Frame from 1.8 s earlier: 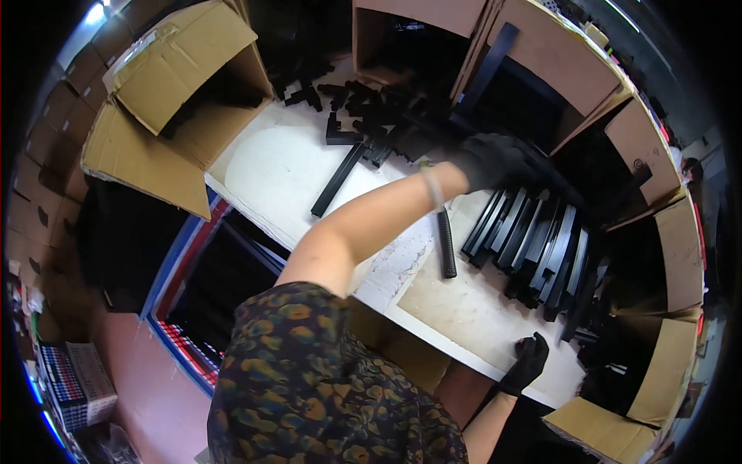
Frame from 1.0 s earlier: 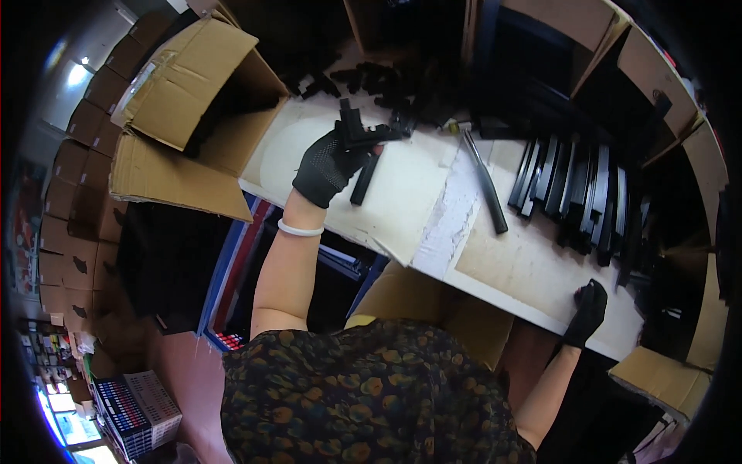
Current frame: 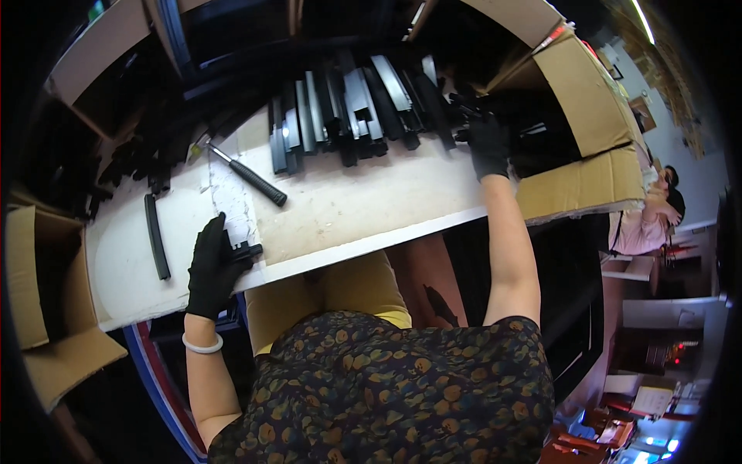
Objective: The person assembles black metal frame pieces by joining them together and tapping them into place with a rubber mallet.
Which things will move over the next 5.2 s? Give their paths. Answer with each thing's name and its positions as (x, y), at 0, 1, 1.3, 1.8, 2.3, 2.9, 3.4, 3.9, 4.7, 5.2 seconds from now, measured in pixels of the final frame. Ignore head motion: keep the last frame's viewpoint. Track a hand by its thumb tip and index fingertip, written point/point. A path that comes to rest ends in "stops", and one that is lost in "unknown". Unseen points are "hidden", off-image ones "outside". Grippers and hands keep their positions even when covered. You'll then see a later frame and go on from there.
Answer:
black L-shaped corner connector: (238, 253) (264, 262) (288, 247) (289, 256) (259, 228) (260, 229) (257, 227) (250, 230) (240, 225) (237, 226)
short black metal sleeve piece: hidden (401, 204) (342, 218) (327, 237) (306, 232) (302, 234) (299, 232) (306, 243) (304, 235) (299, 234)
long black metal bar: (238, 117) (238, 117) (238, 117) (238, 117) (238, 117) (256, 104) (227, 118) (289, 234) (383, 212) (376, 211)
left hand: (243, 266)/(222, 218) (273, 265)/(255, 249) (300, 251)/(281, 237) (307, 258)/(285, 244) (258, 189)/(246, 162) (231, 133)/(229, 126) (191, 126)/(198, 136) (243, 255)/(269, 258) (296, 248)/(291, 227) (290, 246)/(285, 228)
right hand: (478, 134)/(472, 123) (410, 206)/(404, 187) (353, 223)/(344, 208) (335, 249)/(321, 230) (311, 242)/(312, 213) (317, 233)/(315, 222) (317, 229)/(315, 217) (325, 210)/(305, 187) (402, 210)/(387, 199) (388, 219)/(377, 202)

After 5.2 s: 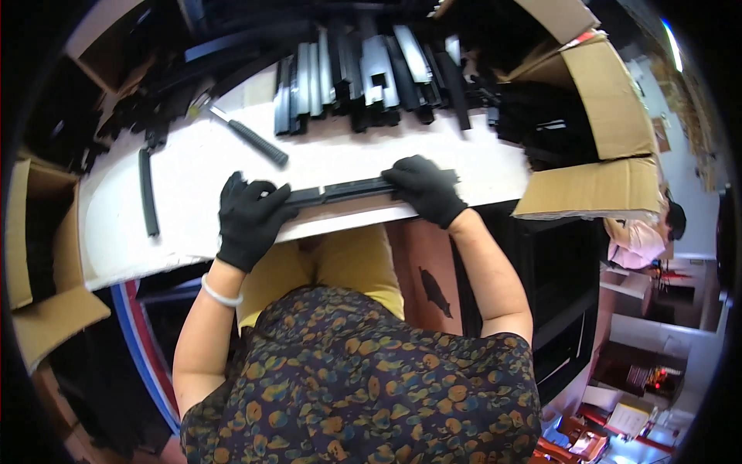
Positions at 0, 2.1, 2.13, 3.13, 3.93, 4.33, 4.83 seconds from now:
black L-shaped corner connector: (238, 183) (203, 215) (201, 216) (175, 215) (176, 208) stops
short black metal sleeve piece: (301, 197) (246, 207) (244, 208) (215, 210) (200, 205) stops
long black metal bar: (386, 184) (349, 189) (347, 190) (324, 194) (310, 185) stops
medium black metal bar: (147, 193) (147, 193) (147, 193) (147, 193) (140, 189) (121, 208) (312, 195)
left hand: (291, 209)/(288, 190) (331, 205)/(340, 179) (330, 204)/(339, 178) (313, 202)/(338, 181) (157, 198)/(139, 191) (146, 222)/(150, 197) (282, 211)/(286, 188)
right hand: (397, 194)/(388, 175) (428, 193)/(441, 178) (424, 193)/(437, 177) (407, 201)/(422, 182) (421, 174)/(420, 156) (347, 198)/(334, 184) (327, 206)/(317, 153)

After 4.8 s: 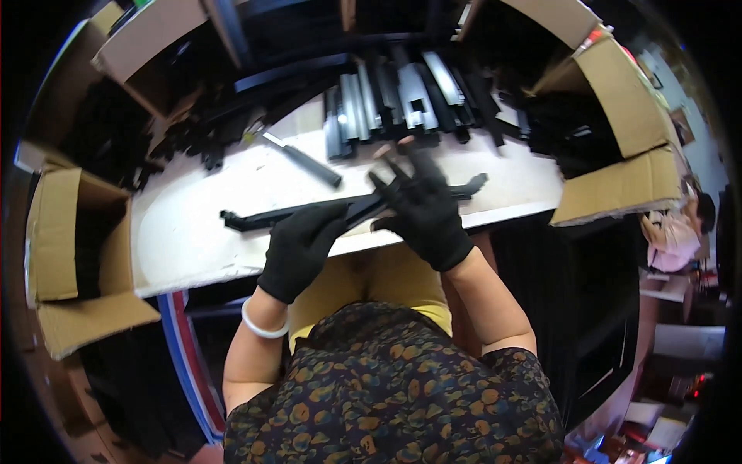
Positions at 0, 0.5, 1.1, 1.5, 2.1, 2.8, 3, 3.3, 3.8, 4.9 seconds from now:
black L-shaped corner connector: (235, 222) (235, 222) (235, 222) (235, 222) (235, 222) (246, 221) (242, 223) (229, 225) (230, 235) (250, 227)
short black metal sleeve piece: (265, 218) (265, 218) (265, 218) (265, 218) (265, 218) (265, 218) (260, 220) (254, 220) (254, 231) (273, 222)
black L-shaped corner connector: (471, 190) (471, 190) (471, 190) (471, 190) (471, 190) (471, 190) (468, 194) (460, 192) (456, 194) (451, 188)
medium black metal bar: (369, 206) (529, 153) (512, 156) (516, 158) (499, 169) (526, 155) (522, 157) (504, 158) (494, 160) (483, 152)
medium black metal bar: (332, 122) (332, 122) (326, 109) (332, 119) (382, 202) (216, 177) (202, 186) (191, 205) (185, 224) (228, 175)
black U-shaped metal frame: (332, 53) (332, 53) (332, 53) (332, 53) (332, 53) (332, 53) (332, 53) (332, 53) (347, 47) (374, 163)
left hand: (339, 225)/(342, 205) (352, 119)/(342, 108) (331, 129)/(323, 133) (326, 147)/(327, 142) (353, 232)/(355, 197) (232, 195)/(225, 186) (231, 198)/(223, 188) (223, 212)/(196, 201) (327, 225)/(325, 208) (352, 206)/(336, 178)
right hand: (379, 221)/(369, 171) (500, 170)/(507, 152) (487, 180)/(488, 165) (483, 184)/(485, 168) (392, 194)/(402, 145) (508, 160)/(507, 150) (502, 163)/(502, 155) (494, 164)/(491, 147) (455, 19)/(466, 11) (495, 129)/(494, 126)

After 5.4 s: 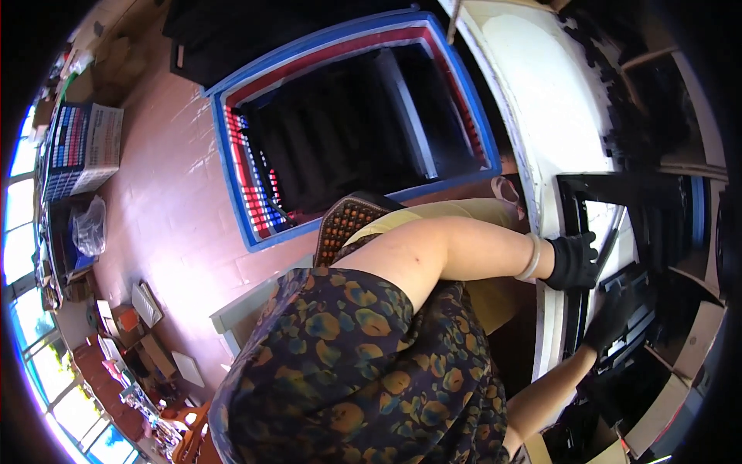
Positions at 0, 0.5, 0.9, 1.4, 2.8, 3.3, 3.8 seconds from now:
long black metal bar: (576, 292) (573, 297) (570, 293) (570, 293) (570, 293) (622, 218) (693, 120)
black L-shaped corner connector: (568, 371) (568, 371) (568, 371) (568, 371) (568, 371) (589, 263) (588, 138)
medium black metal bar: (594, 402) (594, 402) (594, 402) (594, 402) (594, 402) (599, 330) (594, 203)
medium black metal bar: (609, 186) (609, 178) (635, 179) (635, 179) (635, 179) hidden hidden
black U-shaped metal frame: (587, 284) (585, 295) (575, 283) (575, 283) (575, 283) (629, 221) (677, 110)
rubber mallet with black grip: (610, 241) (631, 244) outside outside (659, 436) (632, 388) (609, 221)
left hand: (576, 285)/(583, 281) (574, 275)/(577, 272) (567, 282)/(590, 279) (565, 274)/(588, 270) (583, 173)/(604, 126) (657, 108)/(644, 80) unknown
right hand: (615, 289)/(628, 284) (620, 262)/(627, 246) outside outside (647, 424)/(649, 419) (604, 384)/(615, 367) (590, 230)/(604, 227)

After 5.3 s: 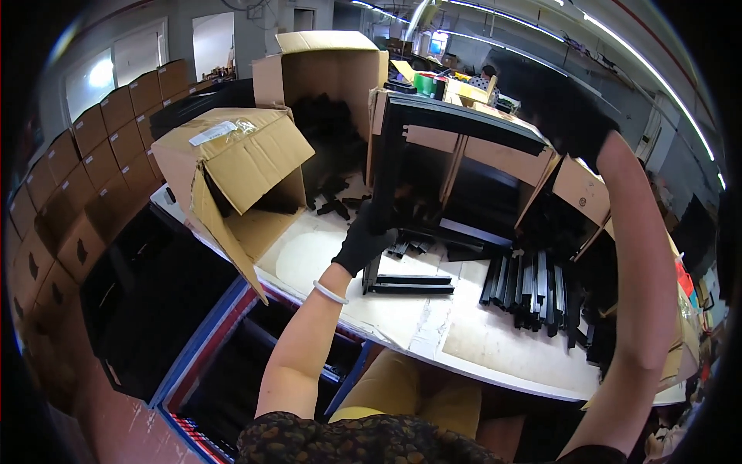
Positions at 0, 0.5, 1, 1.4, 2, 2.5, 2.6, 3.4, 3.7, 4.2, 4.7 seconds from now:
long black metal bar: (384, 191) (373, 205) (157, 380) (252, 362) (282, 343) (288, 348) hidden hidden hidden hidden hidden
black L-shaped corner connector: (369, 288) (361, 290) (330, 367) (313, 409) (335, 381) hidden hidden hidden hidden hidden hidden
medium black metal bar: (415, 290) (403, 290) (353, 359) (323, 396) hidden hidden hidden hidden hidden hidden hidden
medium black metal bar: (470, 125) (227, 189) (76, 283) (239, 302) hidden hidden hidden hidden hidden hidden hidden
black U-shaped metal frame: (394, 186) (388, 202) (160, 372) (257, 358) (287, 338) (295, 343) hidden hidden hidden hidden hidden
rubber mallet with black grip: (527, 84) (539, 182) (536, 246) (478, 320) (483, 335) (478, 329) (466, 329) (582, 366) (579, 359) stops
left hand: (391, 236)/(383, 208) (397, 238)/(385, 207) (162, 363)/(163, 363) (261, 352)/(261, 358) (281, 330)/(266, 336) (318, 383)/(312, 377) (328, 395)/(323, 387) (419, 306)/(423, 292) (387, 243)/(381, 224) (362, 207)/(356, 198) (366, 238)/(357, 236)
right hand: (499, 99)/(500, 118) (563, 139)/(557, 117) (550, 286)/(548, 272) (488, 333)/(487, 322) (492, 346)/(490, 340) (490, 350)/(489, 339) (482, 354)/(480, 343) (578, 371)/(585, 362) (558, 374)/(565, 364) (563, 382)/(566, 372) (561, 382)/(562, 374)

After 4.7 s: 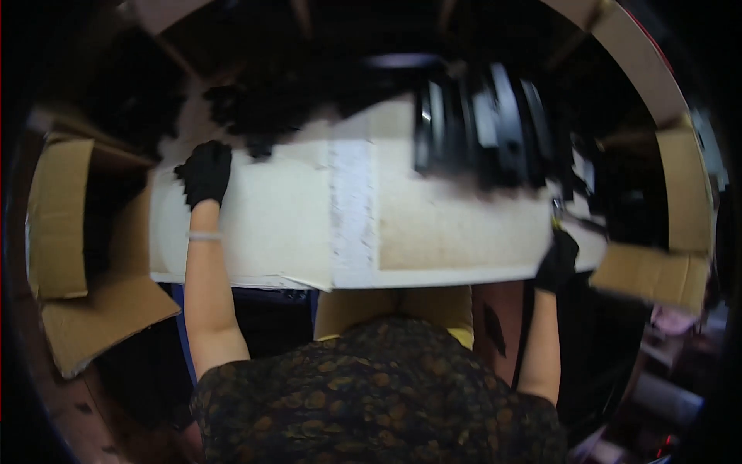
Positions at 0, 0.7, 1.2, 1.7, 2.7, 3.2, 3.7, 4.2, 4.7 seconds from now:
black L-shaped corner connector: (185, 174) (214, 201) stops
black L-shaped corner connector: (213, 153) (301, 210) (324, 228) (336, 223) (368, 246) (387, 248) (373, 250) (333, 236) (333, 236)
short black metal sleeve piece: hidden hidden hidden hidden (461, 250) (420, 242) (404, 253) (389, 244) (389, 244)
long black metal bar: hidden hidden hidden hidden hidden hidden (330, 90) (328, 94) (403, 167)
left hand: (227, 147)/(220, 149) (310, 235)/(297, 196) (331, 263)/(336, 228) (326, 243)/(326, 226) (374, 255)/(368, 218) (393, 256)/(382, 239) (383, 264)/(371, 241) (269, 121)/(258, 98) (317, 212)/(312, 194)
right hand: (557, 241)/(558, 230) (557, 184)/(565, 174) (571, 169)/(571, 164) (576, 171)/(582, 169) (476, 248)/(466, 232) (433, 249)/(421, 234) (411, 263)/(404, 243) (445, 250)/(447, 235) (464, 246)/(473, 204)

